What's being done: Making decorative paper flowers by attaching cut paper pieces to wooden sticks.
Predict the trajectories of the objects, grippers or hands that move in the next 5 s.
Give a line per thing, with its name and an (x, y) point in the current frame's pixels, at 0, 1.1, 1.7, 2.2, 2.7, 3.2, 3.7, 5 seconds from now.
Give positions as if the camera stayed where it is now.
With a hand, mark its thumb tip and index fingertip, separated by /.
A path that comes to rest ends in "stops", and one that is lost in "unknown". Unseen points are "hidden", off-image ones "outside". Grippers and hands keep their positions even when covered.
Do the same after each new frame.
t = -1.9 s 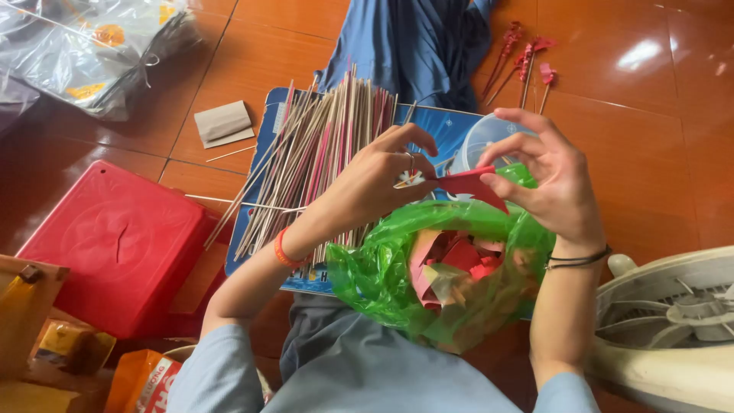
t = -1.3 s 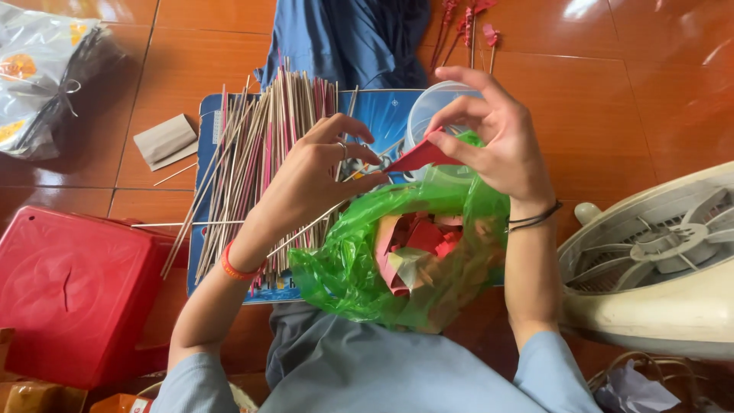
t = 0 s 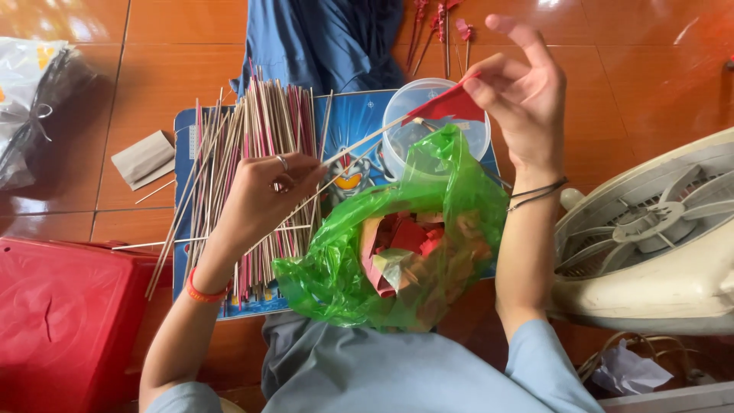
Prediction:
red triangular paper flag: (451, 106) (415, 142) (399, 102) (300, 44) (341, 51) (323, 53) (318, 50) (556, 46)
thin wooden flag stick: (358, 145) (356, 178) (359, 154) (337, 165) (338, 174) (344, 149) (349, 126) (557, 72)
left hand: (323, 173)/(323, 165) (385, 165)/(381, 149) (361, 125)/(350, 121) (274, 32)/(276, 21) (307, 66)/(306, 50) (298, 60)/(300, 49) (297, 59)/(286, 44) (321, 93)/(328, 81)
right hand: (467, 84)/(492, 26) (413, 149)/(458, 29) (414, 185)/(410, 95) (350, 200)/(363, 119) (400, 85)/(394, 31) (359, 168)/(335, 106) (355, 143)/(390, 68) (555, 78)/(596, 53)

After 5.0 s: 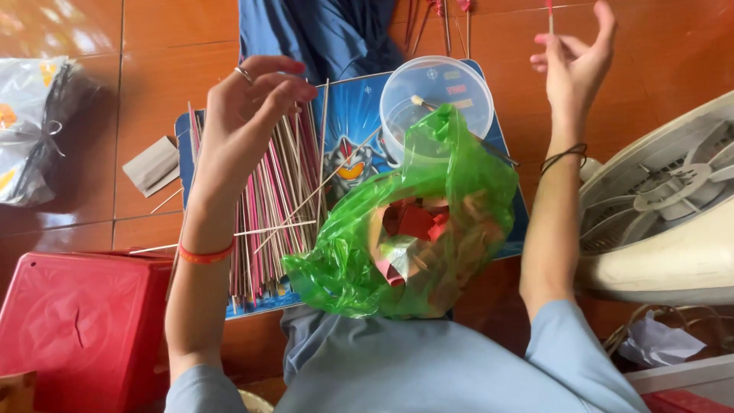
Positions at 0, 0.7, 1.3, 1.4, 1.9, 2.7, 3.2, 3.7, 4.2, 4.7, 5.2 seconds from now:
red triangular paper flag: (549, 3) (476, 41) hidden hidden hidden hidden hidden hidden hidden hidden hidden
thin wooden flag stick: (552, 32) (483, 76) hidden hidden hidden hidden hidden hidden hidden hidden hidden
long wooden stick: (318, 190) (318, 190) (318, 190) (318, 190) (311, 167) (301, 112) (304, 121) (331, 125) (370, 140) (467, 51) (541, 69)
thin glue brush: (459, 126) (459, 126) (459, 126) (459, 126) (459, 126) (457, 113) (449, 106) (463, 110) (451, 106) stops
pale thin wooden stick: (229, 235) (229, 235) (229, 235) (229, 235) (229, 235) (229, 235) (229, 235) (76, 189) (126, 163) stops
left hand: (291, 83)/(299, 69) (267, 106)/(274, 99) (253, 139)/(263, 135) (269, 149)/(272, 141) (300, 171)/(288, 172) (282, 178)/(285, 166) (280, 174)/(289, 160) (319, 129)/(322, 117) (352, 159)/(370, 146) (337, 197)/(341, 192) (395, 209)/(407, 193)
right hand: (550, 38)/(594, 6) (481, 74)/(501, 61) outside outside (391, 87)/(382, 84) (400, 111)/(409, 132) (403, 87)/(393, 86) (422, 103)/(421, 106) (384, 133)/(364, 100) (404, 100)/(402, 58) (423, 90)/(448, 23)

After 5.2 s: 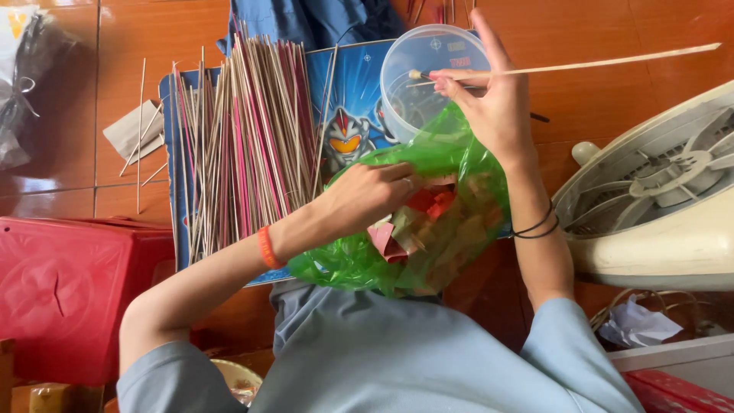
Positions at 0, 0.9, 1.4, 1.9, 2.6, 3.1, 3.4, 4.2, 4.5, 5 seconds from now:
long wooden stick: (562, 68) (501, 154) (487, 171) (470, 146) (432, 168) (418, 156) (418, 157) (419, 144) (425, 153) (427, 160)
red fringed paper strip: hidden (418, 139) (393, 100) (384, 96) (377, 110) (374, 114) (377, 116) (373, 129) (374, 129) (389, 116)
left hand: (403, 201)/(417, 185) (395, 118)/(402, 109) (382, 96)/(360, 35) (369, 84)/(380, 81) (361, 86)/(374, 80) (356, 98)/(368, 89) (357, 104)/(373, 90) (365, 99)/(371, 87) (368, 101)/(372, 87) (356, 94)/(354, 86)
right hand: (441, 79)/(475, 10) (459, 97)/(534, 41) (473, 139)/(516, 78) (522, 161)/(547, 67) (428, 164)/(481, 98) (421, 161)/(469, 96) (425, 161)/(474, 94) (423, 171)/(502, 89) (418, 157)/(498, 89) (384, 135)/(486, 67)

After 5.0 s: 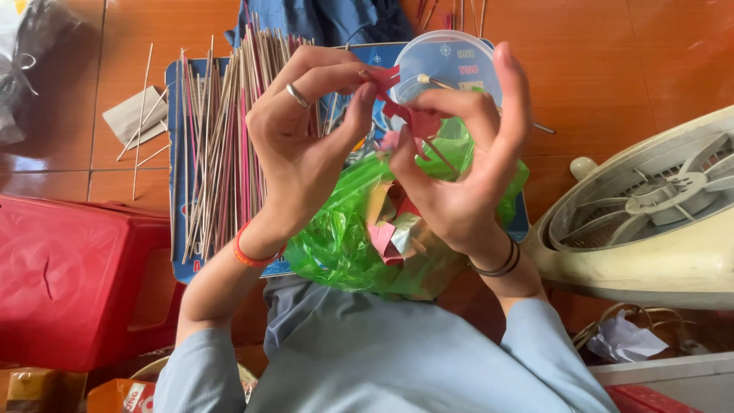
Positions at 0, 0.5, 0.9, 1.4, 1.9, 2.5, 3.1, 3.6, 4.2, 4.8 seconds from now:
long wooden stick: (442, 156) (419, 141) (416, 148) (423, 159) (424, 155) (422, 152) (422, 161) (428, 135) (437, 134) (430, 137)
red fringed paper strip: (404, 112) (404, 107) (393, 112) (352, 135) (356, 138) (356, 132) (335, 139) (340, 125) (352, 133) (343, 127)
left hand: (372, 90)/(370, 82) (368, 98)/(369, 95) (348, 98)/(345, 89) (334, 101)/(326, 92) (341, 111)/(322, 101) (322, 110)/(312, 73) (299, 105)/(297, 107) (314, 103)/(313, 83) (306, 125)/(310, 101) (321, 118)/(298, 76)
right hand: (396, 132)/(505, 67) (417, 148)/(443, 42) (433, 160)/(421, 82) (444, 158)/(426, 104) (444, 159)/(438, 91) (439, 159)/(465, 71) (442, 165)/(447, 81) (445, 148)/(482, 65) (457, 141)/(528, 64) (440, 142)/(528, 65)

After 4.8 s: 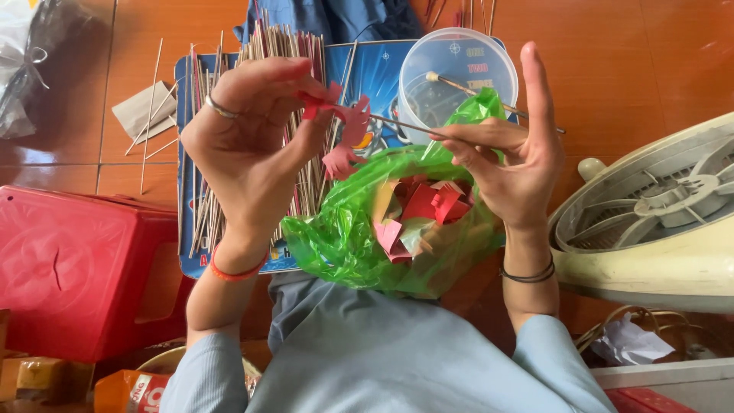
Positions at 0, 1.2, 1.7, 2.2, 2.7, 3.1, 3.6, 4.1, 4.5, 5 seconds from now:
long wooden stick: (436, 134) (432, 143) (414, 150) (418, 143) (428, 145) (439, 120) (408, 91) (436, 46) (420, 63) (452, 41)
red fringed paper strip: (347, 124) (388, 135) (368, 127) (395, 92) (356, 117) (315, 127) (324, 99) (291, 66) (323, 84) (308, 164)
left hand: (325, 114)/(303, 71) (370, 126)/(359, 101) (341, 123)/(330, 90) (323, 120)/(330, 70) (321, 113)/(321, 88) (296, 101)/(299, 95) (295, 65)/(310, 66) (247, 44)/(267, 3) (301, 68)/(305, 44) (333, 84)/(342, 63)
right hand: (446, 139)/(537, 61) (366, 194)/(460, 103) (409, 167)/(463, 61) (438, 155)/(495, 74) (442, 156)/(495, 61) (459, 136)/(499, 52) (420, 104)/(514, 3) (447, 59)/outside (412, 78)/outside (449, 39)/outside

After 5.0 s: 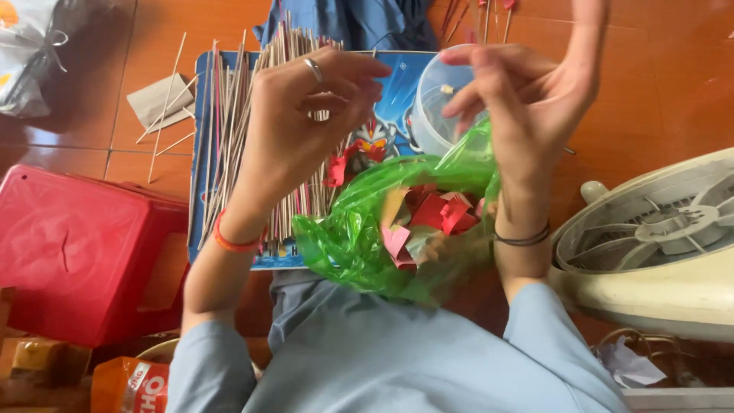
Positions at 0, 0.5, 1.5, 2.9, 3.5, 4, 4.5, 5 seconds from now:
long wooden stick: (487, 57) (492, 61) (441, 54) (170, 174) (374, 122) (385, 139) (388, 141) (391, 142)
red fringed paper strip: (342, 163) (362, 165) (443, 134) (389, 133) (446, 116) (450, 98) (443, 100) (447, 105)
left hand: (372, 90)/(383, 70) (384, 158)/(385, 147) (453, 106)/(454, 75) (99, 12)/(140, 1) (384, 108)/(395, 73) (399, 117)/(411, 73) (402, 122)/(414, 83) (423, 67)/(425, 41)
right hand: (487, 55)/outside (500, 54)/outside (446, 91)/(512, 15) (398, 131)/(433, 13) (425, 89)/outside (436, 71)/outside (429, 70)/outside (431, 75)/outside

